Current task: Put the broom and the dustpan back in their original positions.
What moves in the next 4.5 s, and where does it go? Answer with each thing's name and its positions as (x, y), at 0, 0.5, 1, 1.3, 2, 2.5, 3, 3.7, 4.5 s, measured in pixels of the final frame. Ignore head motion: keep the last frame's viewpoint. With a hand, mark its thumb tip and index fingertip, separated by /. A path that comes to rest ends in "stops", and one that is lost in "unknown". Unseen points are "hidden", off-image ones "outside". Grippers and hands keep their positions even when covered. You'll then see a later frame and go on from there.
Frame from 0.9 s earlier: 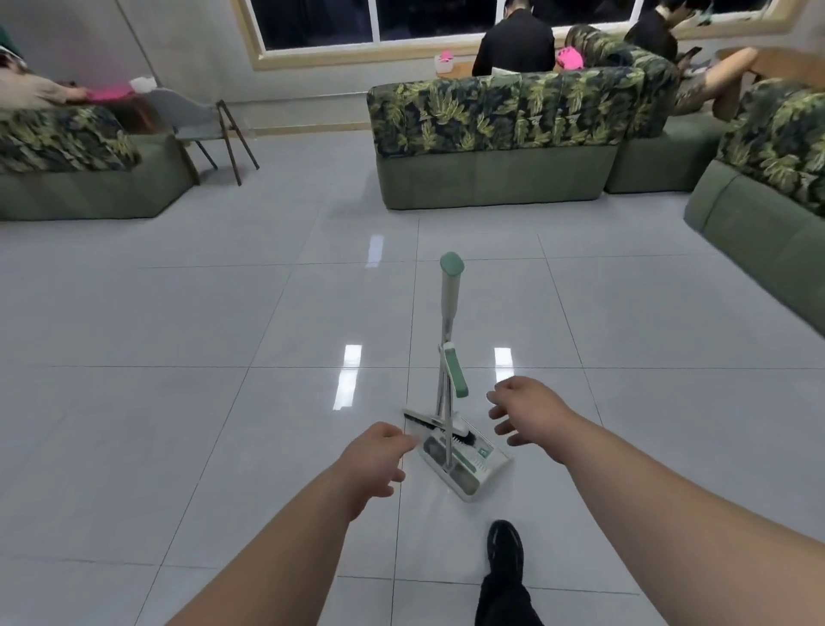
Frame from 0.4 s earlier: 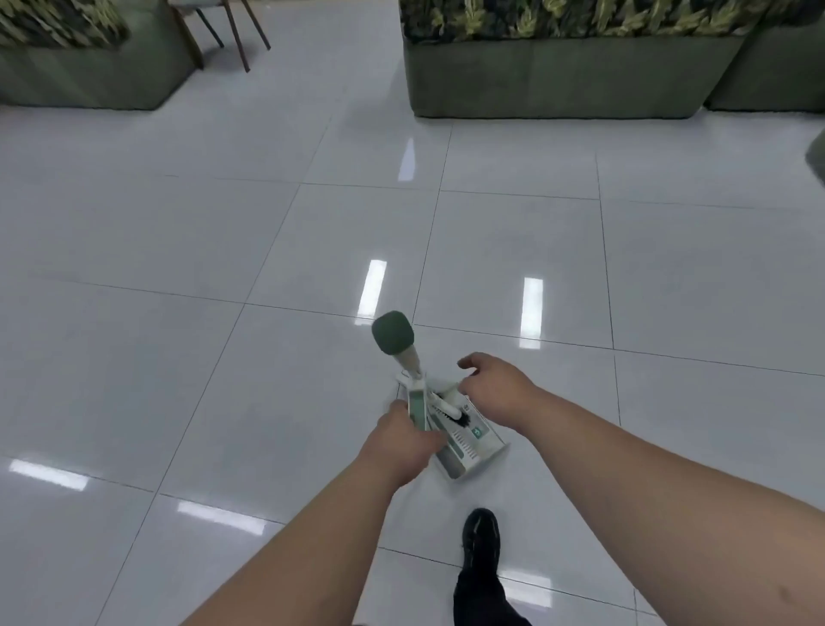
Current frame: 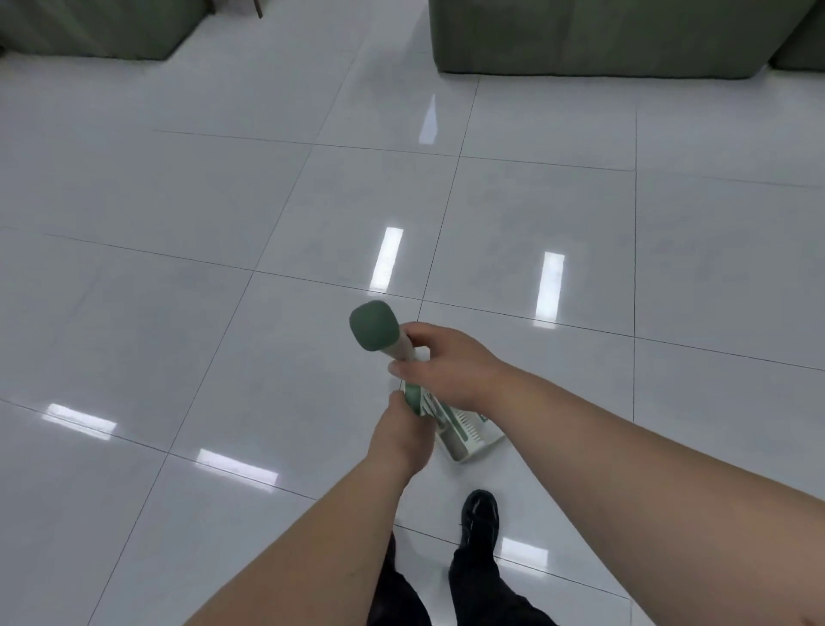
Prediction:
white and green broom and dustpan set: (419, 391) (438, 365) (476, 298) (602, 346) outside hidden hidden hidden hidden
left hand: (420, 418)/(417, 410) (416, 392)/(418, 392) (453, 333)/(455, 329) (552, 374)/(557, 370) outside unknown
right hand: (393, 362)/(384, 341) (422, 299)/(442, 311) (473, 260)/(503, 240) (641, 402)/(642, 406) outside unknown

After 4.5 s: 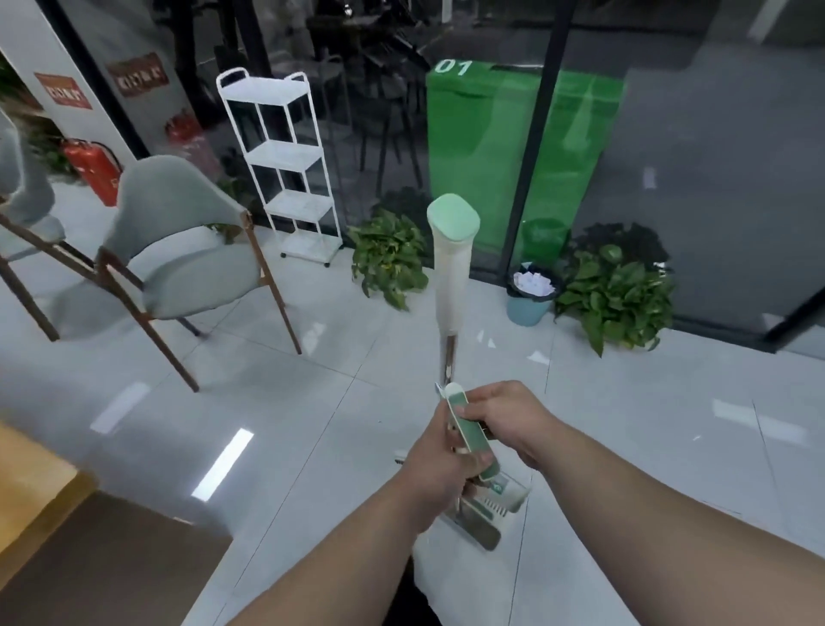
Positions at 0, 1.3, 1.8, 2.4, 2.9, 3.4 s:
white and green broom and dustpan set: (452, 394) (469, 159) (478, 167) (483, 159) stops
left hand: (488, 454)/(483, 403) (478, 181)/(474, 157) (495, 185)/(484, 167) (503, 175)/(492, 163) (494, 179)/(492, 168) (481, 177)/(480, 167)
right hand: (458, 415)/(452, 413) (481, 181)/(470, 165) (496, 187)/(482, 173) (498, 170)/(488, 164) (496, 171)/(494, 167) (501, 171)/(496, 173)

